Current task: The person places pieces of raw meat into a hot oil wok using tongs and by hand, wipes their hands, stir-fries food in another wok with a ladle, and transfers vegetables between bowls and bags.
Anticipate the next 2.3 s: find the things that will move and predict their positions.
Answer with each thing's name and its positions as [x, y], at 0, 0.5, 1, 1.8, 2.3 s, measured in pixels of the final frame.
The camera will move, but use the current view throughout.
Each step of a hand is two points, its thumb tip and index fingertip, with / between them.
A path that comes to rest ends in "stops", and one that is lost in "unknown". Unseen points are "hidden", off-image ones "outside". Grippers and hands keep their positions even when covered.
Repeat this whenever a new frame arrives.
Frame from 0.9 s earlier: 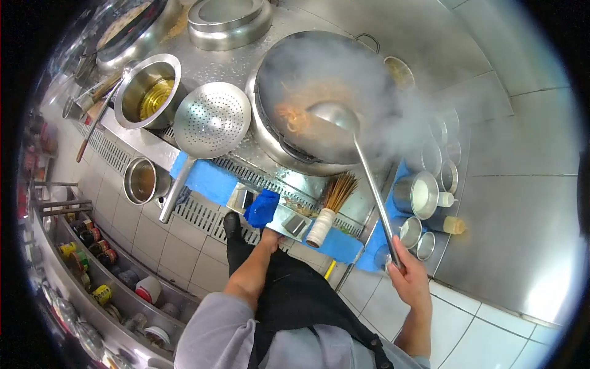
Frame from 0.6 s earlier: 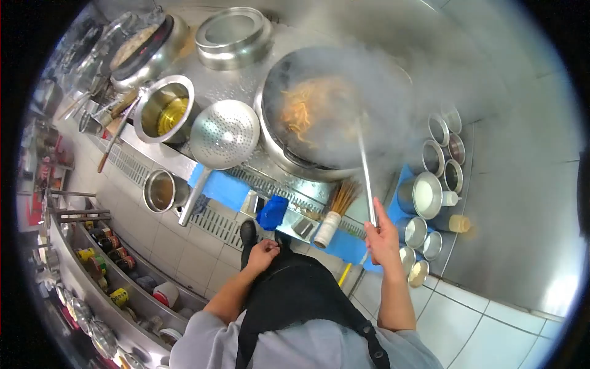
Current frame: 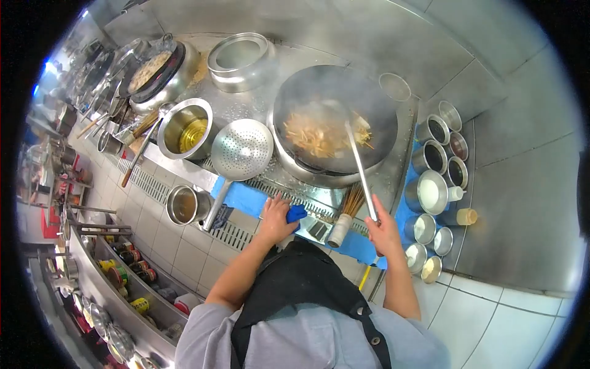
long-handled steel ladle: [357, 155] [334, 159] [339, 158] [371, 166] [337, 196]
dark blue cloth: [294, 214] [260, 213] [218, 226] [302, 172] [304, 188]
left hand: [294, 222]/[288, 205] [257, 212]/[264, 208] [209, 227]/[213, 217] [292, 150]/[303, 160] [301, 176]/[303, 177]
right hand: [364, 217]/[372, 192] [344, 230]/[348, 203] [331, 208]/[343, 185] [352, 217]/[367, 198] [359, 278]/[362, 248]

